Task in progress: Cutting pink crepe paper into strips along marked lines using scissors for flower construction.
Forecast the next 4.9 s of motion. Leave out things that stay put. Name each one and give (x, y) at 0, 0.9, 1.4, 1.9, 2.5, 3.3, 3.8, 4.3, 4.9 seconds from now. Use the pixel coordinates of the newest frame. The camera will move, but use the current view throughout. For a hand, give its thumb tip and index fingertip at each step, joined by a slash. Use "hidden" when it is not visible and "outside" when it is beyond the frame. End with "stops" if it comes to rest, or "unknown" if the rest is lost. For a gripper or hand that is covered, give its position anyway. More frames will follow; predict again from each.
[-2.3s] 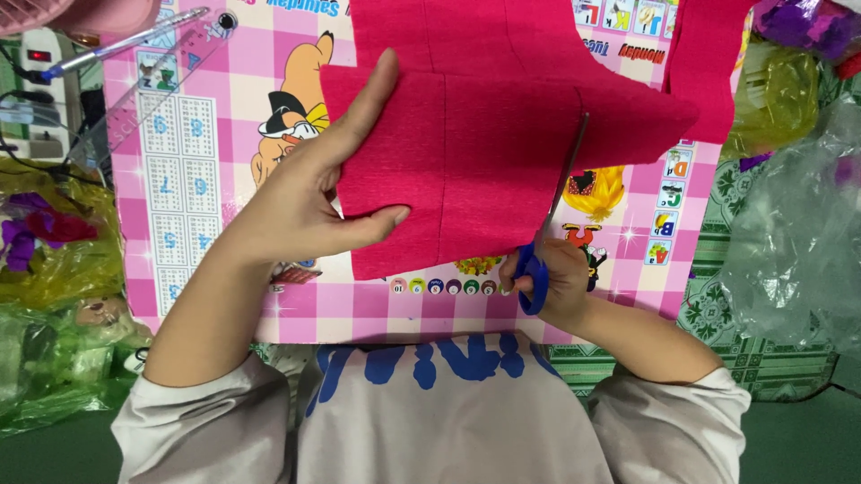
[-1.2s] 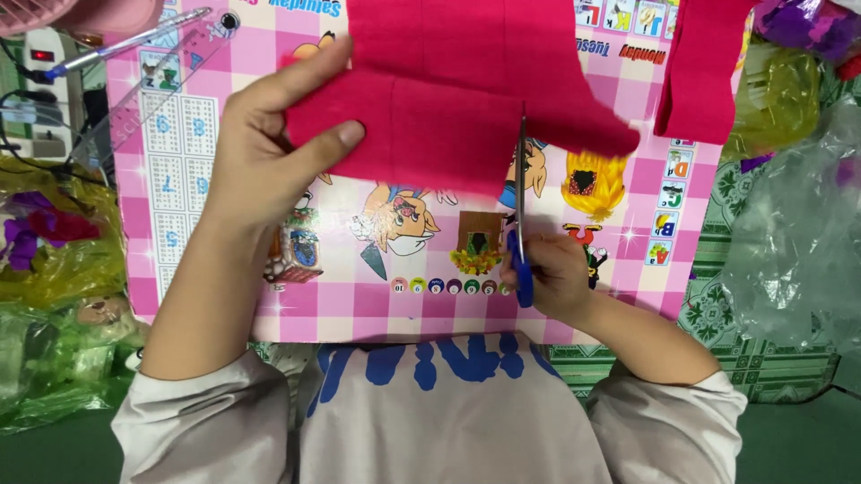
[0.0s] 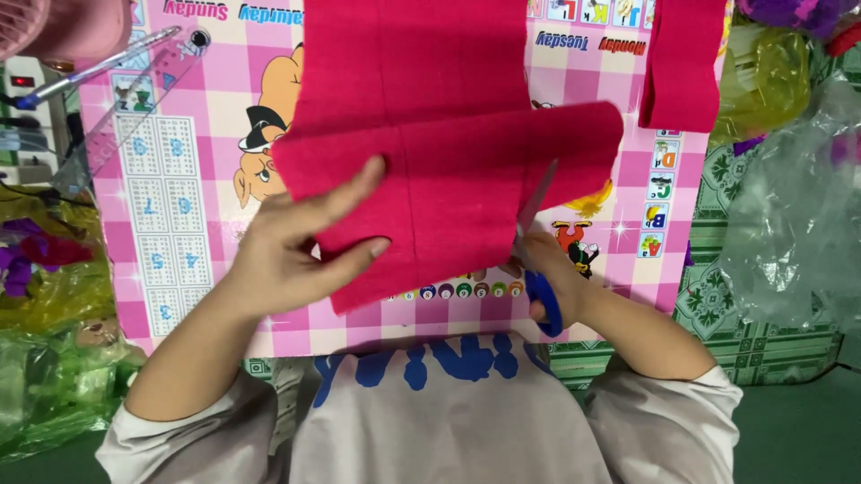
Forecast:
pink crepe paper sheet: (424, 155) (435, 161) (440, 161) (440, 161) (439, 161) (429, 156) (441, 183) (436, 170) (432, 196)
left hand: (382, 243)/(372, 167) (390, 245)/(377, 187) (389, 241)/(374, 181) (391, 242)/(373, 180) (390, 241)/(371, 178) (379, 249)/(324, 149) (343, 232)/(330, 149) (355, 215)/(338, 139) (362, 251)/(347, 218)
right hand: (530, 314)/(493, 277) (519, 313)/(518, 281) (519, 311)/(496, 280) (512, 305)/(504, 278) (512, 302)/(514, 282) (507, 294)/(512, 284) (524, 318)/(494, 274) (513, 309)/(479, 258) (525, 305)/(473, 246)

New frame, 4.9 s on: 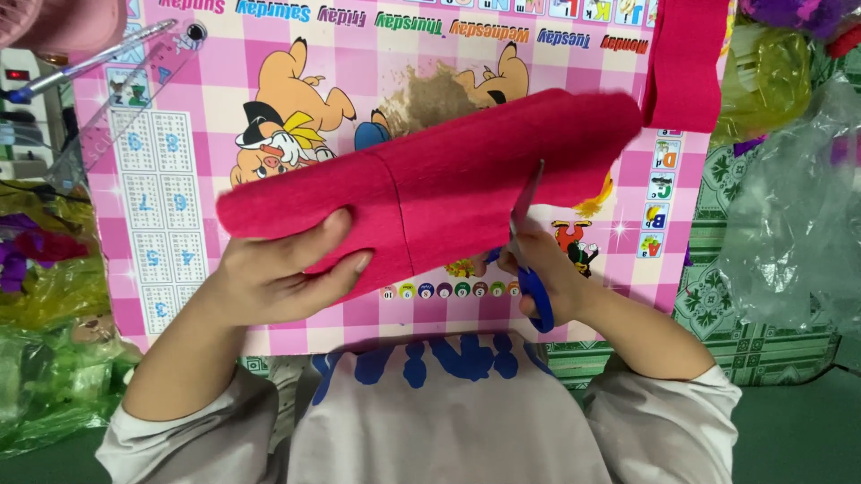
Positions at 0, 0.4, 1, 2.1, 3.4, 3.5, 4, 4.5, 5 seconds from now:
pink crepe paper sheet: (430, 195) (438, 182) (438, 188) (432, 188) (394, 157) (400, 163) (422, 182) stops
blue-handled scissors: (518, 239) (520, 242) (527, 244) (523, 235) (497, 216) (493, 227) (513, 259) stops
left hand: (360, 250)/(344, 217) (370, 254)/(350, 204) (376, 255)/(349, 184) (374, 250)/(341, 176) (321, 213)/(252, 99) (299, 185)/(268, 125) (349, 244)/(345, 186) (357, 233)/(337, 180) (364, 245)/(320, 180)
right hand: (523, 306)/(472, 245) (518, 315)/(505, 276) (506, 318)/(481, 262) (488, 295)/(484, 282) (488, 283)/(497, 278) (480, 288)/(501, 281) (507, 314)/(472, 249) stops

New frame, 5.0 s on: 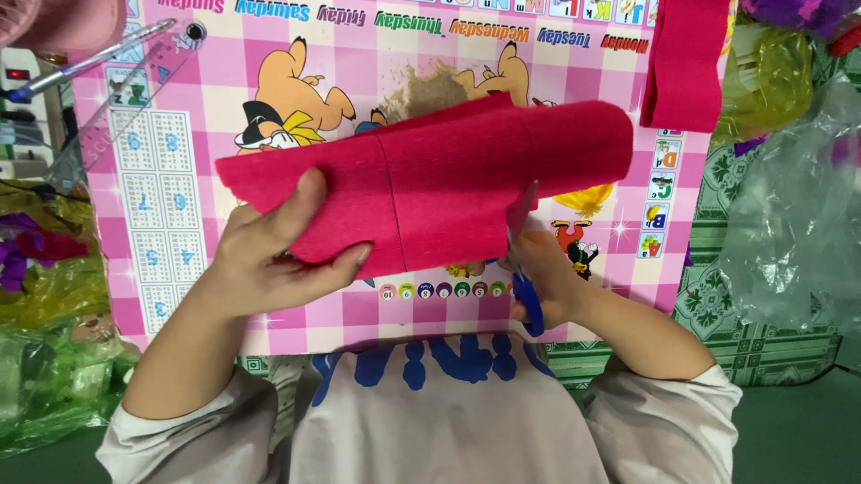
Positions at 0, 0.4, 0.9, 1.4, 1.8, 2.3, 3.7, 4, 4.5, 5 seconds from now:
pink crepe paper sheet: (424, 186) (423, 175) (416, 169) (417, 162) (416, 165) (409, 160) (378, 213) (382, 228) (421, 162) (380, 168)
blue-handled scissors: (515, 253) (516, 249) (517, 242) (516, 236) (517, 236) (516, 222) (530, 279) (534, 282) (524, 235) (520, 226)
left hand: (363, 245)/(318, 179) (366, 249)/(302, 153) (367, 239)/(279, 127) (371, 235)/(262, 107) (371, 233)/(262, 103) (371, 229)/(259, 100) (274, 213)/(261, 79) (279, 231)/(277, 89) (346, 222)/(325, 152) (285, 167)/(250, 65)
right hand: (512, 313)/(470, 250) (508, 313)/(472, 264) (508, 308)/(483, 280) (505, 306)/(490, 283) (500, 304)/(498, 284) (496, 284)/(506, 280) (538, 330)/(503, 271) (539, 339)/(505, 276) (522, 307)/(498, 270) (528, 298)/(499, 264)

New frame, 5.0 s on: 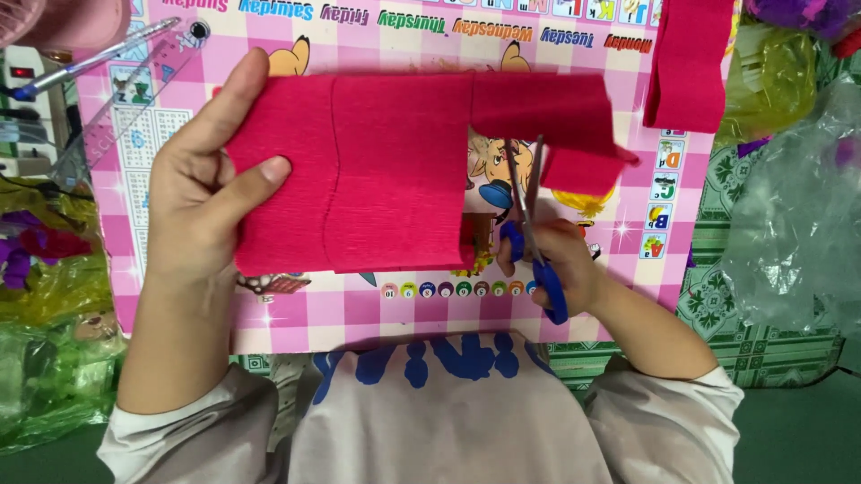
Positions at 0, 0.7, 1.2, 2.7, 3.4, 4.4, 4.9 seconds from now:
pink crepe paper sheet: (383, 168) (384, 168) (392, 175) (409, 143) (453, 175) (461, 166) (467, 167)
blue-handled scissors: (523, 226) (515, 231) (516, 232) (508, 223) (531, 243) (539, 244) (538, 244)
left hand: (290, 167)/(255, 64) (293, 174)/(260, 63) (306, 178)/(271, 66) (336, 200)/(316, 132) (381, 231)/(363, 172) (373, 250)/(369, 225) (387, 243)/(371, 207)
right hand: (531, 299)/(502, 264) (521, 302)/(497, 271) (523, 302)/(497, 270) (513, 291)/(498, 263) (532, 305)/(494, 256) (544, 250)/(534, 230) (510, 285)/(503, 254)

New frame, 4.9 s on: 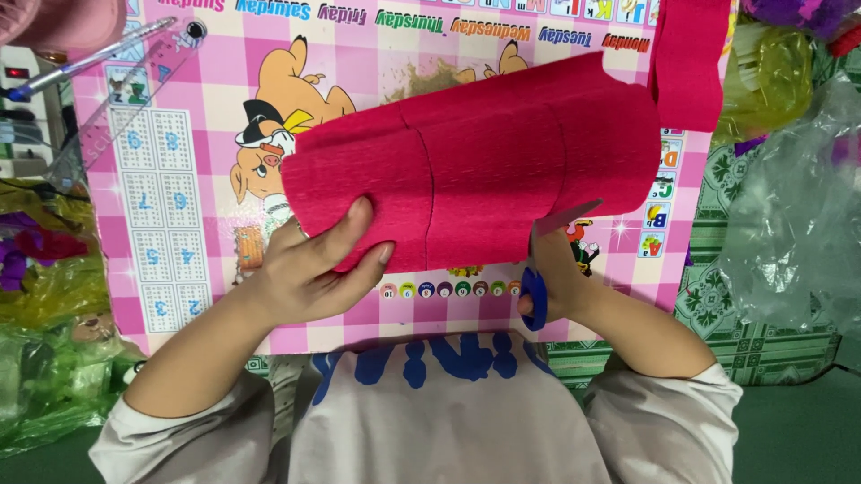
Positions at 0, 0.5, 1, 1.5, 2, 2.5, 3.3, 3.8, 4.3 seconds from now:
pink crepe paper sheet: (464, 168) (464, 165) (456, 160) (449, 156) (436, 161) (402, 130) (401, 124) (402, 162) (436, 191)
blue-handled scissors: (535, 245) (533, 236) (534, 227) (529, 216) (509, 230) (510, 228) (510, 224) (495, 230) (527, 241)
left hand: (385, 245)/(368, 208) (384, 242)/(362, 197) (382, 241)/(346, 179) (379, 239)/(329, 160) (328, 202)/(300, 157) (330, 212)/(277, 160) (335, 208)/(279, 152) (287, 203)/(259, 172) (366, 235)/(345, 173)
right hand: (508, 286)/(501, 254) (507, 294)/(502, 264) (499, 294)/(488, 263) (498, 281)/(492, 273) (498, 295)/(497, 274) (495, 293)/(491, 275) (495, 281)/(494, 275) (486, 282)/(499, 274) (514, 303)/(489, 268)

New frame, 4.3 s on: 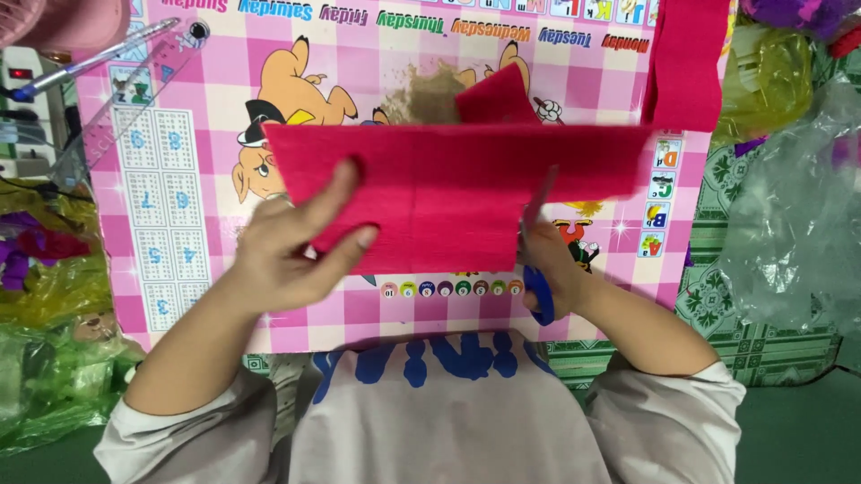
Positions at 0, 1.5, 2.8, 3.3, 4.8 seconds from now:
pink crepe paper sheet: (437, 188) (444, 194) (443, 226) (450, 236) (382, 117)
blue-handled scissors: (527, 239) (529, 217) (555, 222) (567, 216) (494, 232)
left hand: (368, 232)/(347, 170) (375, 231)/(357, 175) (389, 243)/(386, 169) (400, 260)/(407, 194) (341, 136)/(340, 91)
right hand: (514, 301)/(490, 266) (498, 277)/(495, 266) (497, 260)/(500, 213) (518, 245)/(522, 239) (525, 125)/(524, 80)

